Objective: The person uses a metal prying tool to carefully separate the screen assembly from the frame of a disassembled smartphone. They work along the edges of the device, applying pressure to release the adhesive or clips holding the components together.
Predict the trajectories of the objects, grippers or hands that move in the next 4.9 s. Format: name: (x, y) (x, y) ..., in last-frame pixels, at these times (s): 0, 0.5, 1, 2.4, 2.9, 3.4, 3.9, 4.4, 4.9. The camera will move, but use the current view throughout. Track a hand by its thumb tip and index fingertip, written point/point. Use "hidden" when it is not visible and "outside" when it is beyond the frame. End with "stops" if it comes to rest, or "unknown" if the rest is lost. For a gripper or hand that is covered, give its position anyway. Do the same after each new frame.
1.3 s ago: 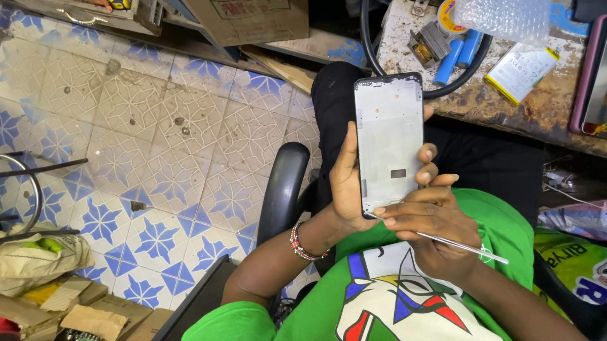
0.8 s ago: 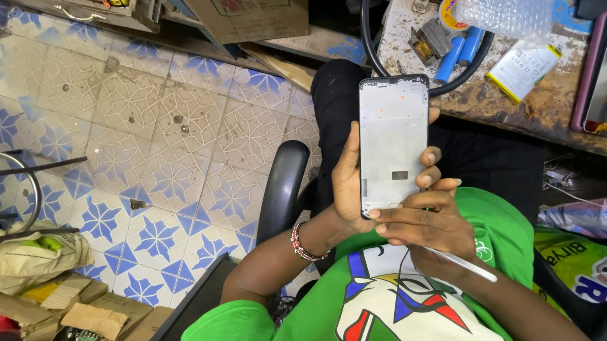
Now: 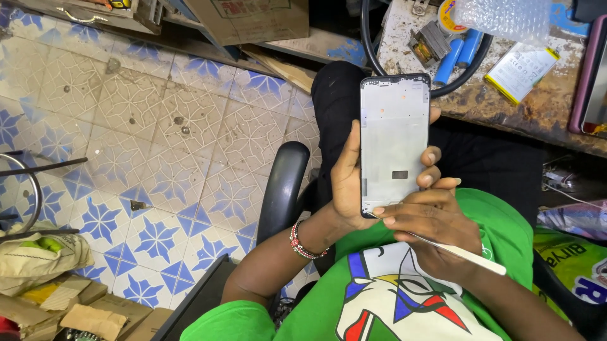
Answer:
disassembled smartphone frame: (395, 145) (396, 146) (395, 147) (402, 153) (394, 147) (395, 144) (390, 143) (376, 145) (378, 146)
metal prying tool: (438, 244) (433, 244) (432, 248) (516, 216) (505, 235) (427, 252) (430, 244) (403, 244) (405, 241)
left hand: (354, 121)/(435, 114) (357, 121)/(437, 115) (357, 123)/(434, 115) (364, 143)/(447, 134) (356, 131)/(432, 107) (351, 122)/(438, 112) (348, 123)/(429, 108) (339, 129)/(402, 100) (341, 132)/(406, 102)
right hand: (401, 230)/(387, 222) (401, 226)/(387, 232) (410, 222)/(390, 221) (486, 186)/(476, 169) (469, 205)/(460, 191) (385, 238)/(383, 235) (394, 226)/(387, 222) (374, 220)/(368, 210) (375, 219)/(377, 215)

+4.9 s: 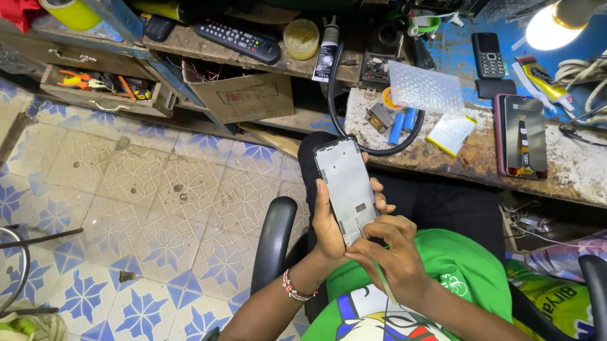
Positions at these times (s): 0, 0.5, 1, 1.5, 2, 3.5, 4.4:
disassembled smartphone frame: (347, 191) (346, 190) (337, 201) (423, 226) (397, 247) (392, 250) (391, 259)
metal prying tool: (377, 269) (378, 268) (419, 242) (510, 220) (496, 232) (483, 251) (487, 261)
left hand: (318, 182)/(364, 158) (318, 184)/(363, 157) (365, 219)/(352, 173) (401, 229)/(417, 196) (370, 196)/(426, 196) (366, 203)/(433, 202) (370, 210)/(429, 214)
right hand: (351, 252)/(353, 248) (350, 252)/(351, 245) (401, 220)/(375, 210) (477, 195)/(453, 202) (494, 216)/(447, 179) (443, 230)/(449, 221) (442, 235)/(450, 223)

